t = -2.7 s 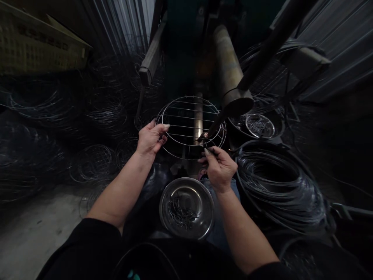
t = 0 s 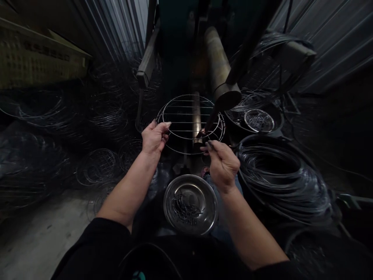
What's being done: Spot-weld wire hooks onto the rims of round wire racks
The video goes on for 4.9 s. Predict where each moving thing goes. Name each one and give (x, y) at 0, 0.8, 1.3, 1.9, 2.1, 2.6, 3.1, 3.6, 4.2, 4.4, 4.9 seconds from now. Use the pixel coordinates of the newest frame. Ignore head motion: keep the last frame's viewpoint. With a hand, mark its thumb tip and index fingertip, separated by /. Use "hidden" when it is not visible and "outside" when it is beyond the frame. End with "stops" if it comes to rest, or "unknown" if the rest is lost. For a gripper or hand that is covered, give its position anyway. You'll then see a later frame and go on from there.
round wire rack: (191, 124) (189, 121) (192, 122) (194, 120) (194, 122) (195, 123) (195, 125) (186, 136) (185, 134) (183, 132) (188, 129)
small wire hook: hidden hidden hidden hidden hidden hidden hidden hidden (228, 192) (231, 196) (216, 158)
left hand: (170, 123)/(160, 120) (171, 121)/(161, 121) (174, 122)/(164, 121) (175, 120)/(165, 117) (176, 119)/(165, 121) (175, 120)/(165, 119) (169, 111)/(164, 116) (160, 137)/(156, 138) (163, 132)/(154, 129) (161, 131)/(151, 126) (166, 131)/(156, 130)
right hand: (208, 148)/(206, 143) (200, 140)/(201, 140) (203, 145)/(203, 144) (205, 139)/(204, 139) (205, 139)/(203, 140) (204, 144)/(203, 144) (208, 161)/(207, 153) (188, 207)/(183, 206) (229, 194)/(230, 187) (225, 194)/(233, 186) (219, 162)/(218, 158)

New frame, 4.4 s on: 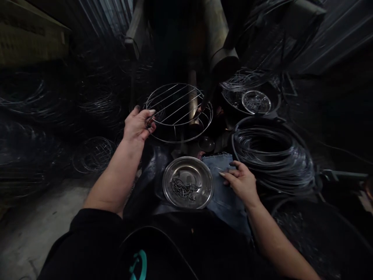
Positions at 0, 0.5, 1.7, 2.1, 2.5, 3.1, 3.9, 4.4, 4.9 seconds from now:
round wire rack: (178, 112) (183, 108) (186, 103) (188, 102) (187, 103) (186, 102) (188, 98) stops
small wire hook: (225, 172) (211, 135) (200, 118) (200, 115) (199, 116) (194, 123) (197, 117) (196, 115) (197, 119)
left hand: (155, 111)/(144, 106) (159, 110)/(149, 110) (164, 101)/(153, 96) (164, 100)/(154, 96) (166, 100)/(156, 98) (167, 102)/(156, 100) (169, 98)/(158, 98) (169, 98)/(157, 93) (171, 99)/(160, 97)
right hand: (219, 171)/(227, 163) (214, 139)/(213, 136) (201, 119)/(202, 119) (202, 117)/(203, 118) (203, 115)/(201, 119) (195, 127)/(194, 126) (199, 121)/(200, 121) (199, 118)/(200, 118) (199, 122)/(198, 123)

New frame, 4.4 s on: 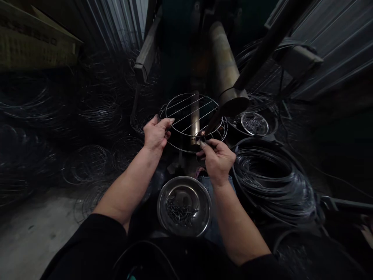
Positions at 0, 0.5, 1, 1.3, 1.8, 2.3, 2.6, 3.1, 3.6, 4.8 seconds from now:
round wire rack: (193, 122) (193, 124) (194, 126) (180, 134) (181, 135) (182, 132) (182, 132) (180, 134) (179, 136) (183, 132)
small wire hook: hidden hidden hidden hidden (195, 211) (226, 214) (219, 198) (202, 165) (189, 153) (199, 151)
left hand: (174, 119)/(161, 113) (175, 121)/(164, 118) (170, 113)/(163, 113) (157, 136)/(151, 137) (159, 129)/(151, 130) (158, 126)/(150, 126) (158, 126)/(150, 126) (155, 129)/(148, 128) (153, 128)/(147, 127) (163, 130)/(151, 119)
right hand: (203, 143)/(203, 143) (202, 146)/(201, 146) (198, 185)/(194, 182) (183, 212)/(178, 208) (197, 214)/(193, 213) (232, 217)/(227, 214) (243, 214)/(239, 217) (208, 169)/(205, 164) (190, 157)/(190, 154) (198, 155)/(199, 153)

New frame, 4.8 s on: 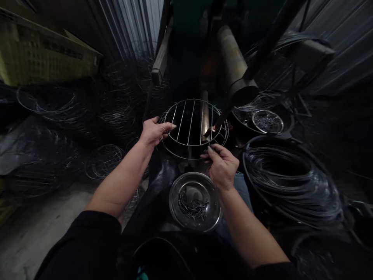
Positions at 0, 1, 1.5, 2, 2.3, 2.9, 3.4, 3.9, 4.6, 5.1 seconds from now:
round wire rack: (194, 128) (200, 122) (200, 123) (200, 124) (202, 123) (206, 129) (204, 128) (201, 127) (202, 124) (202, 121)
small wire hook: (209, 144) (214, 133) hidden hidden hidden hidden hidden hidden hidden hidden
small wire hook: hidden hidden hidden hidden hidden hidden (199, 203) (229, 167) (212, 142) (211, 140)
left hand: (175, 126)/(164, 117) (183, 117)/(172, 108) unknown
right hand: (208, 148)/(209, 146) (215, 135)/(215, 135) (221, 139)/(221, 137) (195, 200)/(190, 199) (208, 196)/(203, 194) (198, 202)/(196, 200) (204, 208)/(198, 205) (230, 167)/(234, 158) (213, 144)/(210, 142) (213, 142)/(213, 142)

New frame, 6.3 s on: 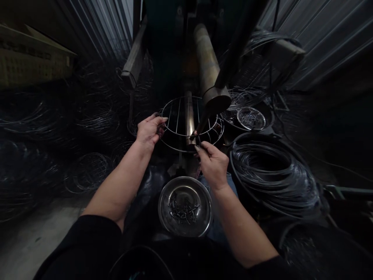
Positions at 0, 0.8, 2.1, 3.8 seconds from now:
round wire rack: (191, 124) (190, 123) (186, 131) (188, 122)
small wire hook: hidden hidden (230, 187) (197, 142)
left hand: (166, 119)/(159, 112) (167, 120)/(159, 116) (164, 135)/(156, 132) (170, 124)/(164, 120)
right hand: (198, 147)/(196, 145) (200, 160)/(199, 154) (230, 188)/(234, 184) (199, 147)/(197, 145)

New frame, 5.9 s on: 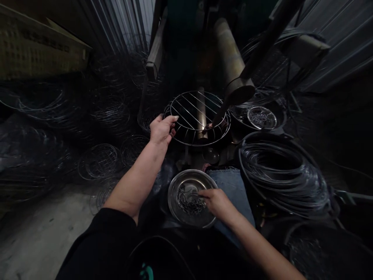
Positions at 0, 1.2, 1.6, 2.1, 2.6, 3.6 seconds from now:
round wire rack: (197, 118) (202, 114) (205, 115) (206, 114) (205, 116) (205, 117)
small wire hook: (196, 194) (208, 131) (209, 135) (211, 132) hidden hidden
left hand: (179, 117)/(167, 112) (185, 115)/(170, 107) (187, 116)/(174, 107) (187, 114)/(172, 107) (186, 114)/(170, 109) (185, 115)/(174, 110)
right hand: (204, 198)/(195, 197) (210, 132)/(210, 132) (211, 139)/(210, 137) (213, 135)/(212, 135) unknown

